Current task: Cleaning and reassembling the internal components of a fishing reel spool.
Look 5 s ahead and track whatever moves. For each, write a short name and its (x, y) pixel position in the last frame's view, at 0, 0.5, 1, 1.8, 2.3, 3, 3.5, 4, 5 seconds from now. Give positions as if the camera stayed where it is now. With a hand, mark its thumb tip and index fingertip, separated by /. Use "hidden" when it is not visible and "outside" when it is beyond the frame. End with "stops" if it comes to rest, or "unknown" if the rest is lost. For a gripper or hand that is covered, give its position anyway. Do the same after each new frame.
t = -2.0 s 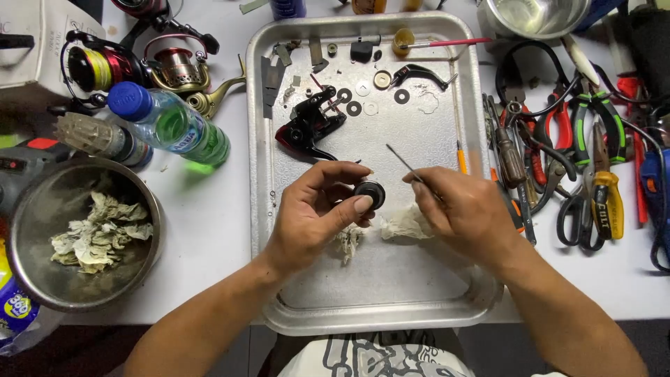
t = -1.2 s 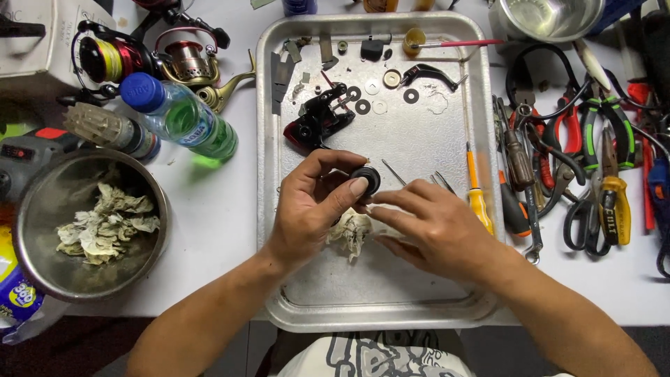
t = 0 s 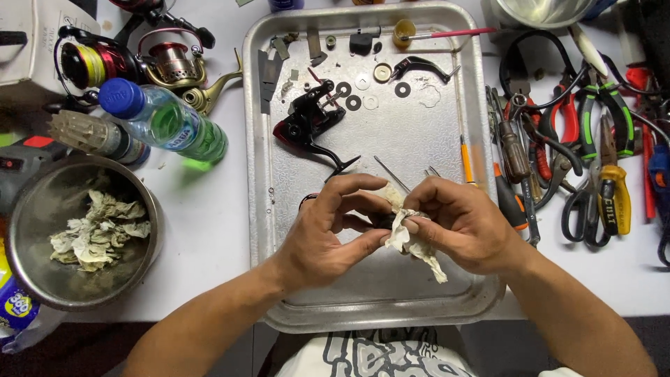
crumpled stained white tissue: (409, 239) (392, 220) (394, 223) (408, 213) (397, 227) (393, 226) (407, 213) (394, 226) (389, 231)
left hand: (388, 234)/(384, 179) (388, 237)/(384, 172) (383, 231)/(378, 166) (384, 228)/(372, 166) (378, 227)/(365, 156) (377, 237)/(370, 156) (378, 224)/(366, 156) (377, 223)/(373, 170) (387, 232)/(397, 204)
right hand: (408, 224)/(405, 217) (399, 225)/(400, 201) (404, 217)/(406, 203) (417, 198)/(414, 189) (397, 213)/(393, 219) (399, 219)/(402, 222) (423, 207)/(406, 206) (410, 216)/(409, 208) (387, 224)/(396, 220)

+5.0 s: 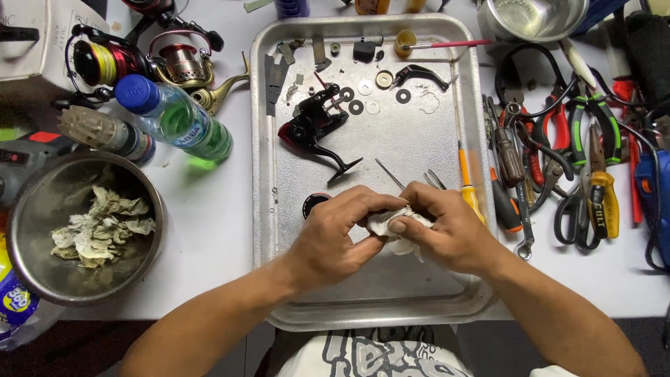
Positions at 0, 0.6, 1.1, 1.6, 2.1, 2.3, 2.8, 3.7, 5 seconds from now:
round black drag knob: hidden (386, 206) (395, 210) (402, 203) (399, 204) (402, 202) (385, 206) (389, 205) (384, 218)
crumpled stained white tissue: (394, 224) (401, 218) (417, 238) (406, 231) (408, 237) (405, 232) (402, 225) (418, 222) (406, 229)
left hand: (389, 229)/(400, 202) (386, 218)/(398, 186) (394, 230)/(396, 185) (394, 223)/(387, 183) (384, 211)/(388, 210) (390, 216)/(383, 201) (386, 210)/(378, 197) (389, 218)/(390, 191) (394, 227)/(403, 209)
right hand: (389, 222)/(397, 219) (402, 210)/(392, 210) (408, 209)/(399, 198) (414, 203)/(391, 182) (405, 206)/(389, 188) (410, 206)/(397, 185) (407, 216)/(401, 191) (427, 214)/(429, 216) (410, 223)/(412, 221)

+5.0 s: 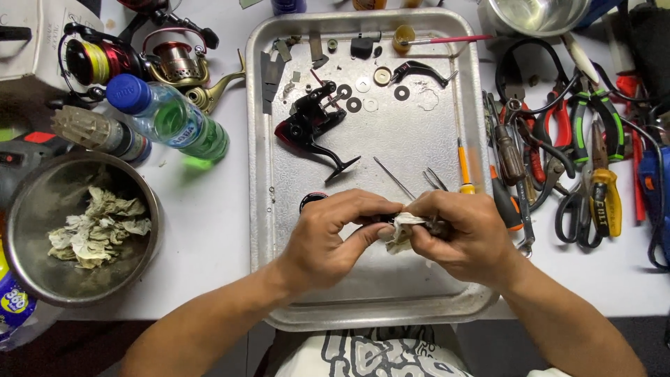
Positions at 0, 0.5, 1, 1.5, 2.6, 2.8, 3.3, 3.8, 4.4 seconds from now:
round black drag knob: (381, 219) (388, 216) (390, 216) (381, 205) (385, 214) (384, 222) (388, 219) (388, 221) (383, 209)
crumpled stained white tissue: (403, 229) (400, 230) (403, 230) (439, 207) (419, 221) (405, 224) (419, 224) (418, 225) (437, 216)
left hand: (390, 228)/(399, 209) (390, 223)/(396, 205) (388, 222)/(392, 202) (373, 200)/(379, 183) (390, 224)/(394, 197) (392, 229)/(401, 209) (387, 228)/(383, 174) (387, 230)/(387, 178) (382, 220)/(368, 162)
right hand: (408, 223)/(410, 220) (402, 221)/(408, 220) (400, 225)/(401, 211) (428, 187)/(423, 174) (404, 214)/(404, 210) (401, 216)/(394, 218) (403, 223)/(406, 221) (402, 226)/(403, 224) (419, 202)/(415, 192)

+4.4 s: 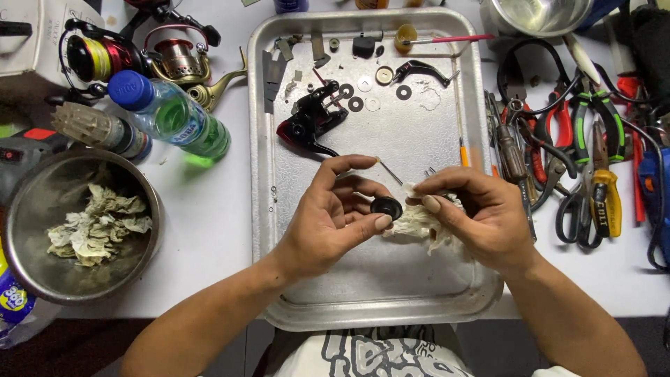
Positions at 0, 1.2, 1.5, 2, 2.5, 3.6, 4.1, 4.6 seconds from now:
round black drag knob: (385, 208) (382, 215) (385, 215) (382, 220) (383, 223) (384, 227) (388, 222) (387, 220)
crumpled stained white tissue: (440, 216) (405, 218) (415, 221) (402, 222) (415, 227) (404, 230) (404, 229) (424, 222)
left hand: (385, 219)/(371, 162) (393, 224)/(398, 202) (390, 224)/(389, 202) (388, 227)/(391, 213) (388, 229)/(393, 215) (396, 235)/(400, 217) (393, 229)/(385, 219) (399, 240)/(387, 199)
right hand: (421, 202)/(417, 191) (401, 218)/(399, 218) (404, 220)/(402, 216) (404, 219)/(396, 218) (402, 228)/(399, 225) (403, 224)/(397, 225) (394, 230)/(401, 223) (422, 203)/(425, 205)

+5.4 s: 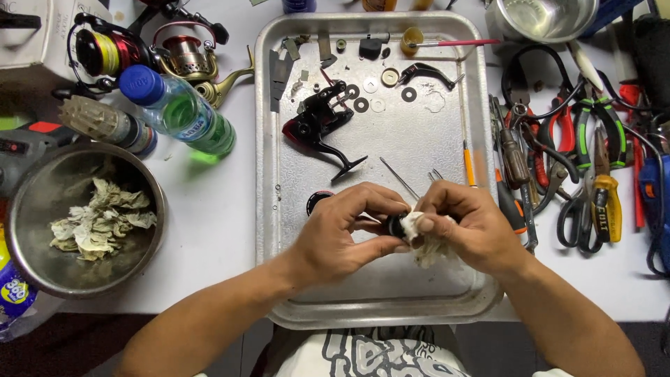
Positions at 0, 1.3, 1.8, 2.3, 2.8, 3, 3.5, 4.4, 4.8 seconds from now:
round black drag knob: (397, 225) (394, 220) (395, 216) (397, 212) (398, 208) (396, 211) (391, 218) (386, 216) (386, 214)
crumpled stained white tissue: (421, 234) (413, 231) (404, 225) (400, 225) (409, 220) (401, 215) (399, 219) (410, 209) (412, 225)
left hand: (407, 245)/(403, 208) (399, 231)/(412, 201) (396, 234)/(407, 189) (396, 234)/(412, 201) (394, 230)/(411, 191) (393, 237)/(410, 186) (394, 225)/(410, 193) (385, 221)/(399, 175) (388, 223)/(399, 170)
right hand: (414, 219)/(424, 227) (406, 223)/(415, 226) (396, 226)/(409, 229) (398, 217)/(408, 233) (390, 224)/(409, 229) (389, 219)/(422, 227) (395, 219)/(418, 231) (406, 213)/(413, 201) (402, 225)/(399, 218)

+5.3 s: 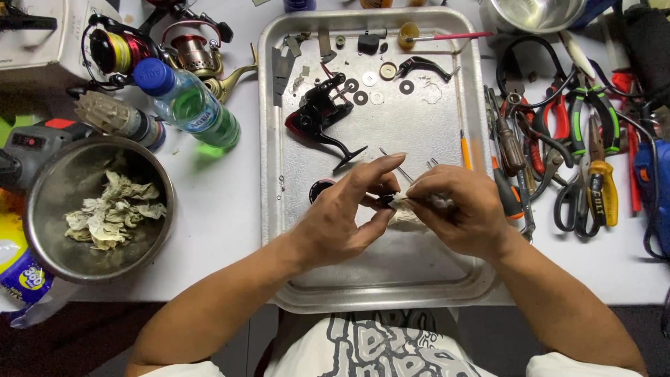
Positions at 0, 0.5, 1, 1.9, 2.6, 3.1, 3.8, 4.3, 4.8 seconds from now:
crumpled stained white tissue: (412, 201) (413, 207) (418, 204) (412, 207) (407, 209) (427, 206) (430, 199) (416, 211) (428, 195)
left hand: (391, 209)/(399, 155) (396, 203)/(407, 158) (393, 206)/(404, 160) (393, 207)/(407, 173) (394, 213)/(408, 181) (396, 209)/(396, 162) (395, 204)/(396, 174) (402, 218)/(401, 197) (397, 204)/(395, 169)
right hand: (405, 198)/(406, 193) (402, 202)/(401, 199) (405, 204)/(404, 196) (393, 206)/(403, 202) (389, 213)/(401, 185) (425, 196)/(431, 186) (429, 185)/(423, 187) (403, 210)/(408, 210) (422, 189)/(419, 196)

